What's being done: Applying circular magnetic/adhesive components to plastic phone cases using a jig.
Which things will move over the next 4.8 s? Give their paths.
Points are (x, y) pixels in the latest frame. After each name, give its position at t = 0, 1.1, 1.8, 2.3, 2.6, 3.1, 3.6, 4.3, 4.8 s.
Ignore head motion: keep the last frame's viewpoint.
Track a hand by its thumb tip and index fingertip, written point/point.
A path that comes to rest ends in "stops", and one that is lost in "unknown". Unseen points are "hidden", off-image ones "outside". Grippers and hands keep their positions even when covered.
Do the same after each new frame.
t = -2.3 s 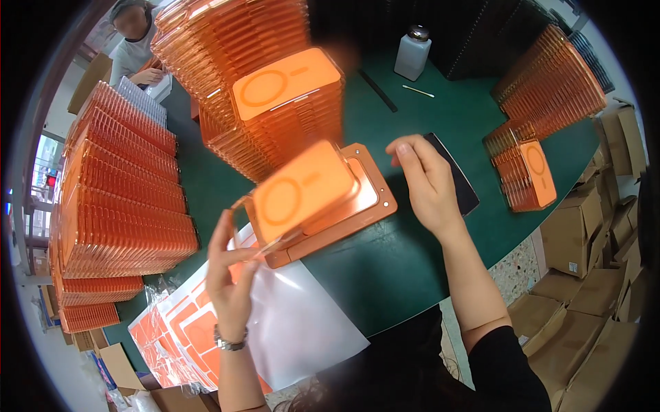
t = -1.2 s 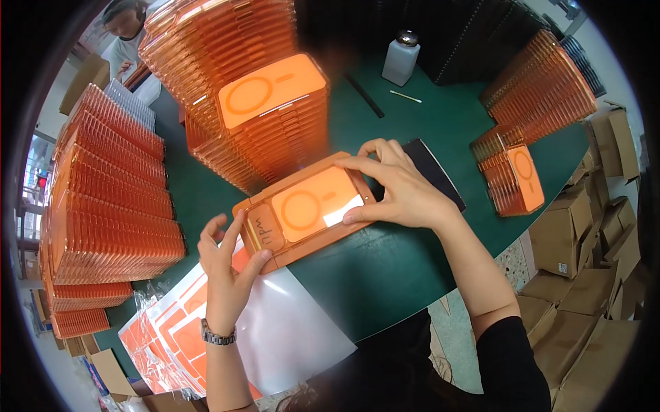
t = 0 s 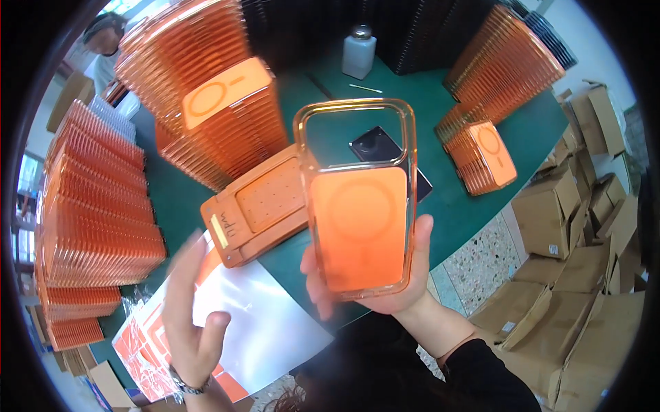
clear orange phone case: (357, 201) (498, 134) (502, 145) (492, 146) stops
clear orange phone case: (219, 98) (219, 98) (219, 98) (219, 98) (219, 98) (219, 98) (219, 98) (188, 122) (257, 199)
orange adhesive pad: hidden hidden (230, 382) (234, 393) (225, 392) (262, 206) (273, 196) (270, 196) hidden
white glossy backing sheet: (253, 319) (253, 319) (231, 315) (243, 311) stops
left hand: (246, 317)/(197, 248) (257, 324)/(227, 295) (183, 308)/(175, 287) (197, 314)/(191, 299) (197, 314)/(190, 297) (167, 301)/(162, 286) (185, 169)/(167, 135) (145, 210)/(145, 199) (233, 258)/(226, 249)
right hand: (441, 205)/(317, 215) (495, 142)/(525, 123) (438, 193)/(440, 163) (238, 383)/(232, 378) (233, 389)/(230, 387) (303, 231)/(287, 223) (300, 223)/(294, 215) (293, 219)/(294, 214) (326, 159)/(329, 160)

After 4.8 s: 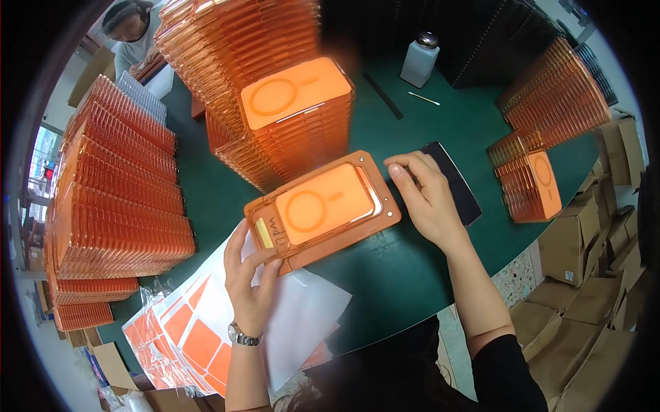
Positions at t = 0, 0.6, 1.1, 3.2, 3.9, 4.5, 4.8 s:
clear orange phone case: (312, 206) (323, 208) (323, 208) (547, 177) stops
orange adhesive pad: (220, 360) (220, 360) hidden (219, 380) (271, 296) (328, 204) (327, 204)
left hand: (274, 263)/(268, 253) (274, 249)/(243, 215) (286, 258)/(252, 203) (189, 305)/(196, 283) (187, 309)/(194, 291) (222, 158)/(210, 120) (235, 150)/(229, 138)
right hand: (391, 172)/(390, 171) (362, 167)/(368, 171) (364, 228)/(352, 159) (232, 361)/(228, 356) (330, 295)/(321, 291) (363, 233)/(357, 225) (359, 233)/(356, 226)

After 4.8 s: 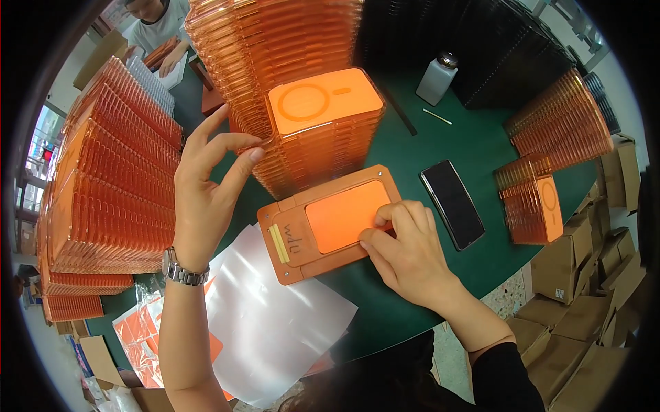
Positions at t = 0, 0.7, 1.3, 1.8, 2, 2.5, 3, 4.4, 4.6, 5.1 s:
clear orange phone case: (312, 102) (251, 172) (335, 216) (335, 216) (336, 217) (332, 223) (508, 220) (568, 186) (549, 182) (550, 201)
orange adhesive pad: (346, 216) (332, 218) hidden hidden hidden hidden (499, 242) hidden hidden hidden
orange adhesive pad: (205, 352) (205, 352) (205, 352) (205, 352) (205, 352) (205, 352) (205, 352) (205, 352) (205, 352) (199, 372)
white glossy backing sheet: (270, 314) (270, 314) (270, 314) (270, 314) (270, 314) (270, 314) (270, 314) (273, 323) (279, 329) (268, 341)
left hand: (255, 154)/(249, 140) (180, 253)/(184, 247) (292, 262)/(288, 254) (291, 258)/(256, 218) (292, 262)/(263, 215) (305, 264)/(283, 201) (302, 350)/(271, 313) (306, 363)/(284, 335) (311, 370)/(288, 341) (325, 380)/(302, 357)
right hand: (371, 246)/(370, 239) (346, 235)/(359, 235) (411, 178)/(404, 172) (375, 177)/(380, 187) (376, 221)/(380, 169) (354, 250)/(334, 185) (553, 250)/(460, 208) (560, 204)/(576, 187) (540, 196)/(557, 182) (473, 264)/(471, 231)

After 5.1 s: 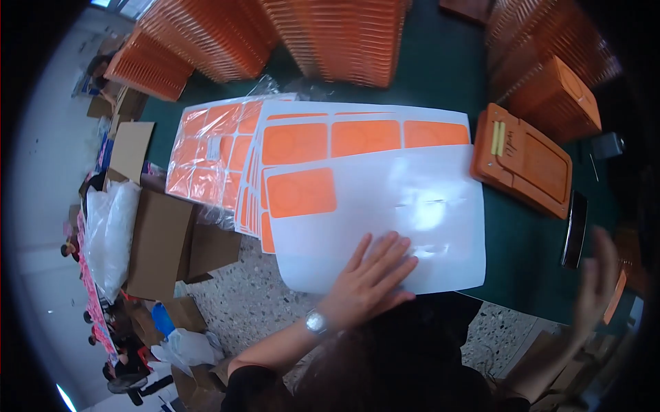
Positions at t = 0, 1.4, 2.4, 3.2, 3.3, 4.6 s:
clear orange phone case: (572, 88) (572, 88) (572, 88) (572, 88) (572, 88) (532, 162)
orange adhesive pad: (301, 193) (342, 224) (466, 183) (505, 163) (506, 163) hidden
white glossy backing sheet: (376, 218) (417, 269) (422, 252) (412, 222) stops
left hand: (398, 294)/(409, 255) (330, 272)/(332, 257) (333, 243)/(339, 228) (473, 79)/(476, 37) (499, 76)/(500, 37) (486, 167)/(502, 114)
right hand: (578, 277)/(592, 251) (355, 269)/(343, 248) (521, 195)/(516, 197) (531, 144)/(534, 144) (532, 147)/(535, 145) (562, 157)/(551, 174)

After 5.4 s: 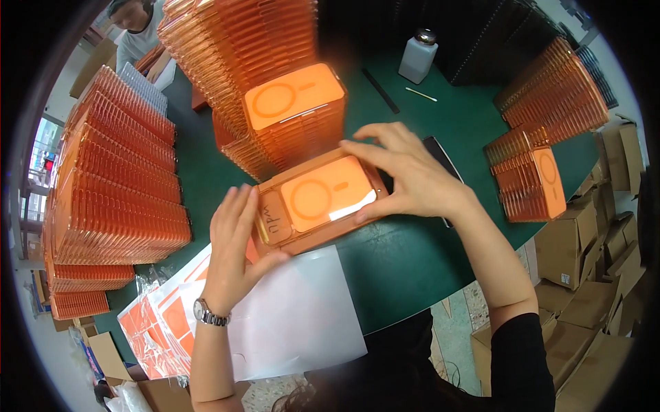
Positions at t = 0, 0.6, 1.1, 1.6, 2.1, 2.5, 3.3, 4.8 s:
clear orange phone case: (317, 196) (522, 176) (535, 233) (583, 200) (545, 152) (558, 160) (551, 172) (551, 172)
orange adhesive pad: hidden (515, 198) (526, 261) (576, 218) hidden hidden hidden hidden
orange adhesive pad: hidden hidden (300, 324) (300, 324) (300, 324) (300, 324) (300, 324) (293, 337)
left hand: (279, 244)/(251, 190) (296, 361)/(284, 309) (259, 339)/(260, 322) (277, 316)/(277, 302) (295, 306)/(293, 294) (286, 333)/(282, 323) (302, 355)/(295, 353) (290, 360)/(291, 351)
right hand: (360, 218)/(344, 149) (562, 221)/(479, 156) (577, 283)/(506, 223) (592, 254)/(573, 165) (538, 169)/(557, 148) (556, 170)/(572, 145) (324, 350)/(312, 335) (304, 359)/(300, 352)

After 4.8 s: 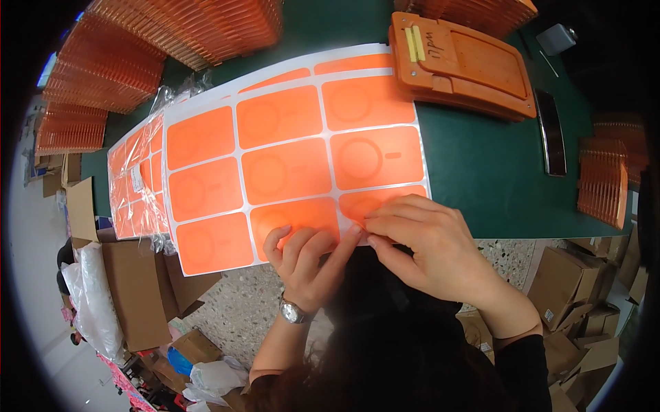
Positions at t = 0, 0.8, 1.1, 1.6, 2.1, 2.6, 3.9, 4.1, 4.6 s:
clear orange phone case: outside outside outside outside (467, 47) (484, 60) hidden (628, 182) (638, 176)
orange adhesive pad: (373, 206) (507, 59) (462, 66) (460, 62) (500, 81) hidden hidden hidden hidden
left hand: (337, 244)/(352, 228) (319, 226)/(322, 190) (338, 57)/(356, 26) outside (393, 76)/(390, 68) (401, 63)/(378, 4) (421, 77)/outside (346, 117)/(320, 33) (345, 223)/(316, 156)
right hand: (380, 241)/(379, 230) (521, 37)/(523, 41) (476, 40)/(483, 41) (481, 56)/(481, 46) (533, 84)/(523, 76) (507, 58)/(494, 74) (620, 168)/(634, 176) (611, 186)/(622, 200) (486, 224)/(496, 178)

